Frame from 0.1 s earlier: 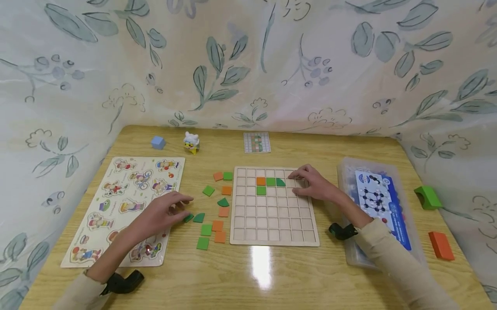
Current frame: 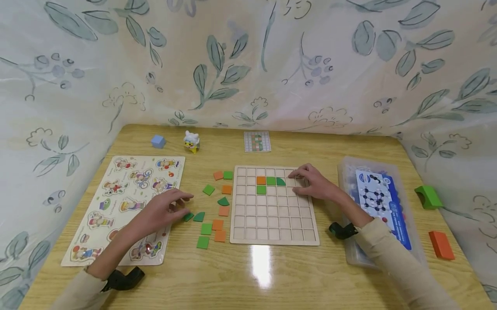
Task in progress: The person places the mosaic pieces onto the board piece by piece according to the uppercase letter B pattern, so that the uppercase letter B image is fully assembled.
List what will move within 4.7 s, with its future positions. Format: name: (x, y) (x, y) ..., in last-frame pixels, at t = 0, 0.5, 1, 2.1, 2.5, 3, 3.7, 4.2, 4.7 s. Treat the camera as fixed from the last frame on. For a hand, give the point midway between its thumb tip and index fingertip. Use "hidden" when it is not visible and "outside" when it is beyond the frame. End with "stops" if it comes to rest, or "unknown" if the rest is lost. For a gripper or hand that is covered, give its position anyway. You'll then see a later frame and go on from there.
orange square tile: (227, 189) (227, 189) (227, 189) (227, 189) (227, 189) (227, 189) (231, 185) (257, 196) (261, 199)
left hand: (191, 207) (198, 201) (200, 204) (214, 193) (214, 189) (230, 191) (238, 189) (262, 200) (267, 203)

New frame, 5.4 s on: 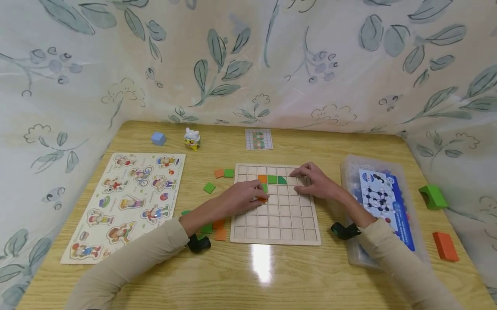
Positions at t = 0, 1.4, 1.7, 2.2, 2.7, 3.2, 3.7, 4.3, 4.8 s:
orange square tile: (219, 173) (219, 173) (219, 173) (219, 174) (220, 173) (223, 169) (270, 176) (286, 186) (285, 188)
left hand: (267, 203) (220, 181) (214, 179) (221, 177) (225, 176) (228, 174) (275, 183) (294, 192) (292, 192)

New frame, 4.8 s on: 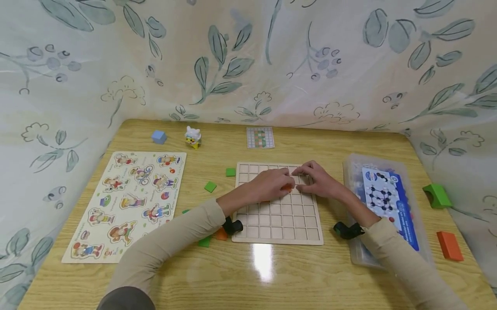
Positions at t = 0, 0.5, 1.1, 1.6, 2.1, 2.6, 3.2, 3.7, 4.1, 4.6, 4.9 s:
light green square tile: (208, 227) (208, 227) (208, 227) (208, 227) (208, 227) (208, 227) (206, 228) (201, 229) (213, 221) (228, 210) (259, 202)
left hand: (293, 191) (291, 192) (266, 203) (192, 204) (197, 212) (203, 231) (207, 234) (202, 238) (201, 238) (234, 212) (265, 207)

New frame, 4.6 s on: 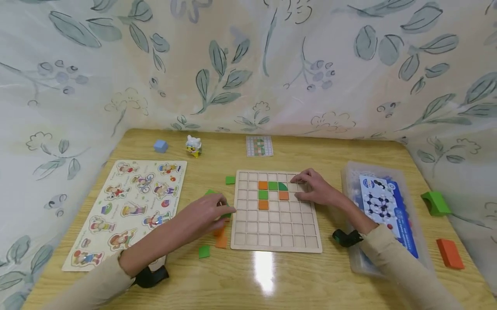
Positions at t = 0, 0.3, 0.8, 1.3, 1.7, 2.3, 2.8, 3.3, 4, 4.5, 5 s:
light green square tile: (228, 216) (258, 208) (275, 200) (274, 203) stops
left hand: (233, 217) (263, 213) (280, 205) (279, 205) (280, 207) (279, 208) (269, 212) (213, 205) (228, 210) (229, 206) (230, 205)

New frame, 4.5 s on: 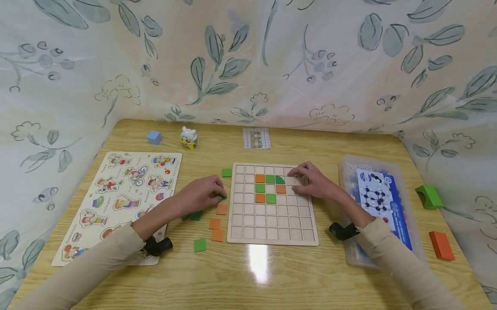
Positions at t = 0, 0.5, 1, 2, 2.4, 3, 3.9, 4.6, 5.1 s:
dark green quarter-circle tile: (221, 198) (221, 195) (229, 190) (272, 195) (283, 199) (282, 200) hidden (280, 198) (280, 198)
left hand: (225, 200) (227, 199) (237, 194) (278, 198) (287, 204) (285, 207) (285, 207) (197, 224) (181, 226)

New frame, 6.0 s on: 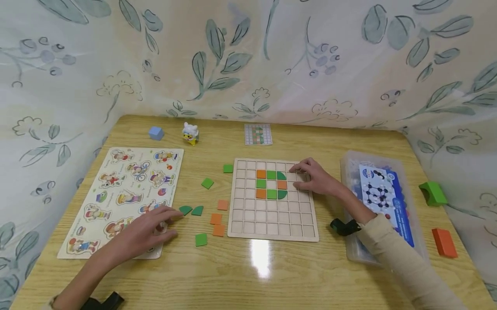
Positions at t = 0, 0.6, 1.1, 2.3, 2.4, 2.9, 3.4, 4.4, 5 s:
light green square tile: (201, 239) (201, 239) (201, 239) (200, 235) (199, 233) (206, 223) (224, 214) (261, 205) (262, 204)
left hand: (181, 226) (191, 228) (198, 235) (204, 235) (204, 233) (212, 225) (230, 217) (266, 207) (262, 212)

